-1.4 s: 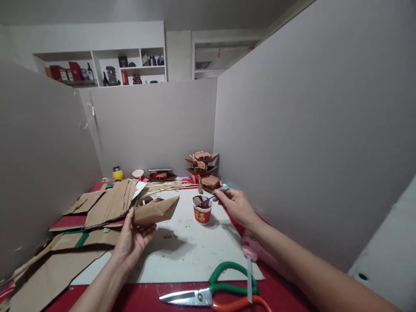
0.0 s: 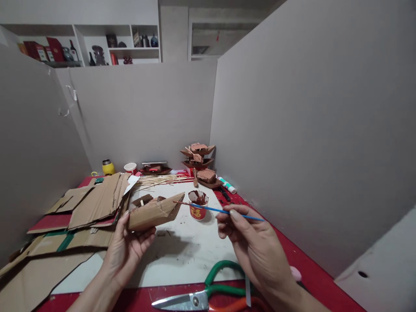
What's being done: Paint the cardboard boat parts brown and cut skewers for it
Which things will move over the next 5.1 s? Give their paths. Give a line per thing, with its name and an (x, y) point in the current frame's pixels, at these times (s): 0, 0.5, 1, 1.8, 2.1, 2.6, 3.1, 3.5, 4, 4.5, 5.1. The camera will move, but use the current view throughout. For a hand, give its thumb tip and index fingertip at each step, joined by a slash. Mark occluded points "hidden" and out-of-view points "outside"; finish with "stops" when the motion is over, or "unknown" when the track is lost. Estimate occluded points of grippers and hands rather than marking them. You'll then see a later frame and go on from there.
cardboard model boat: (153, 213) (155, 215) (156, 215) (155, 215) (155, 215) (152, 216) (151, 217) (151, 216) (153, 217) (158, 220) (160, 221)
thin blue paintbrush: (219, 211) (220, 207) (207, 220) (202, 221) (200, 226) (199, 234) (207, 229) (214, 223) (221, 226) (196, 242) (211, 225)
left hand: (133, 214)/(139, 210) (134, 217)/(139, 210) (135, 219)/(140, 212) (137, 218)/(140, 210) (137, 217)/(142, 213) (137, 216)/(138, 211) (138, 220)/(136, 212) (138, 219)/(132, 213) (143, 218)/(139, 212) (147, 220)/(145, 212) (150, 225)/(144, 215)
right hand: (232, 211)/(227, 208) (230, 208)/(226, 205) (219, 222)/(212, 218) (215, 227)/(207, 222) (211, 229)/(203, 224) (208, 239)/(202, 229) (214, 237)/(208, 228) (226, 232)/(219, 223) (227, 233)/(222, 223) (205, 247)/(197, 239) (219, 221)/(212, 225)

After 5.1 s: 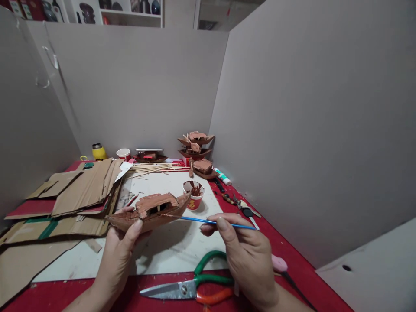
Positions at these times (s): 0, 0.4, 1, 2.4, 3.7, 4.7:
thin blue paintbrush: (208, 221) (199, 221) (213, 213) (209, 236) (214, 242) (211, 236)
left hand: (140, 216)/(134, 205) (146, 223)/(137, 210) (142, 218)/(139, 208) (133, 214)/(137, 207) stops
right hand: (217, 216)/(209, 220) (210, 212)/(202, 224) (221, 205)/(215, 222) (216, 239)/(212, 232) (222, 247)/(217, 239) (213, 241)/(209, 233)

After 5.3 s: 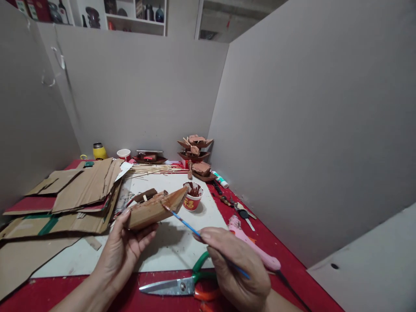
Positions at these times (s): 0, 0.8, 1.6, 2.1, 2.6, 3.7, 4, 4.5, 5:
cardboard model boat: (155, 210) (155, 207) (150, 207) (153, 209) (156, 211) (154, 209) (154, 209) (152, 208) (144, 201)
thin blue paintbrush: (202, 237) (205, 233) (207, 235) (224, 208) (211, 213) (225, 204) (220, 212) (208, 250) (208, 187)
left hand: (133, 212)/(136, 206) (132, 211)/(135, 204) (130, 209)/(133, 203) (134, 209)/(137, 203) (136, 210)/(140, 207) (133, 210)/(141, 206) (132, 209)/(141, 206) (130, 209)/(141, 205) (120, 203)/(131, 198)
right hand: (209, 247)/(201, 238) (211, 247)/(206, 240) (216, 242)/(208, 237) (235, 208)/(224, 207) (226, 207)/(217, 210) (240, 202)/(229, 204) (232, 212)/(223, 211) (218, 265)/(217, 265) (205, 180)/(204, 180)

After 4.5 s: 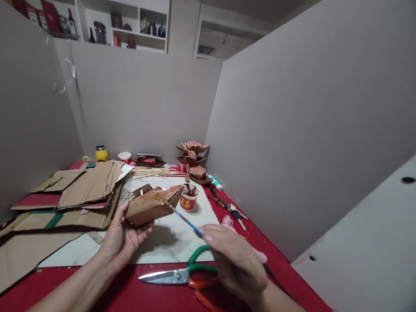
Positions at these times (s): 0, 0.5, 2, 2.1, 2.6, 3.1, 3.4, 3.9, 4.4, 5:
cardboard model boat: (152, 205) (146, 197) (151, 202) stops
thin blue paintbrush: (201, 233) (204, 186) (217, 196) (216, 196) (203, 207) (187, 222) (191, 222) (189, 221) (180, 228) (199, 223)
left hand: (133, 204)/(142, 202) (125, 198)/(134, 195) (130, 202)/(137, 200) (131, 202)/(138, 200) (131, 202)/(137, 201) (131, 203)/(136, 200) (132, 204)/(135, 199) stops
right hand: (210, 249)/(207, 240) (200, 180)/(200, 180) (225, 194)/(219, 194) (224, 195)/(218, 194) (212, 206)/(205, 205) (194, 227)/(190, 220) (194, 232)/(190, 222) (194, 237)/(189, 224) (188, 242)/(180, 230) (205, 241)/(200, 227)

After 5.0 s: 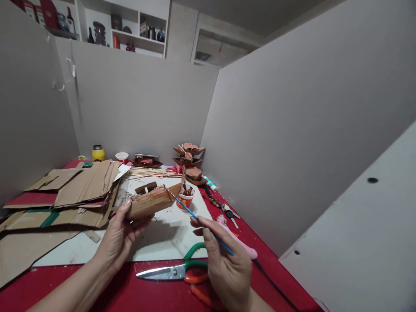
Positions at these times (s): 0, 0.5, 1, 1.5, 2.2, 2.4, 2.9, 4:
thin blue paintbrush: (197, 218) (192, 232) (191, 237) (218, 227) (224, 215) (222, 236) (168, 248) (175, 245)
right hand: (202, 236)/(198, 222) (196, 246)/(192, 233) (198, 251)/(191, 239) (222, 238)/(219, 225) (228, 230)/(225, 218) (225, 245)/(222, 232) (182, 260)/(170, 248) (189, 257)/(178, 245)

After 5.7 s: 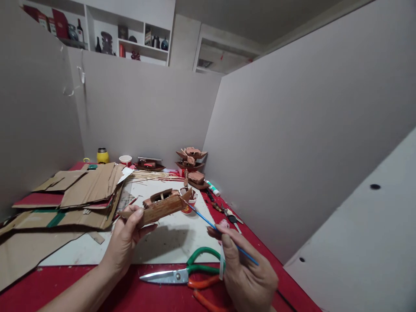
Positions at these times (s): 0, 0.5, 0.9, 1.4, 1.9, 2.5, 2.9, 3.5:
thin blue paintbrush: (216, 229) (218, 223) (196, 231) (187, 233) (187, 219) (184, 225) (187, 227) (194, 246)
left hand: (142, 207)/(143, 210) (141, 205)/(146, 201) (141, 206)/(147, 202) (142, 206)/(146, 203) (143, 206)/(150, 202) (143, 207)/(149, 203) (142, 207)/(147, 203) (137, 205)/(143, 202)
right hand: (221, 239)/(217, 229) (225, 225)/(217, 223) (204, 237)/(199, 231) (196, 237)/(189, 231) (199, 219)/(192, 230) (198, 225)/(187, 234) (200, 231)/(189, 234) (208, 259)/(200, 248)

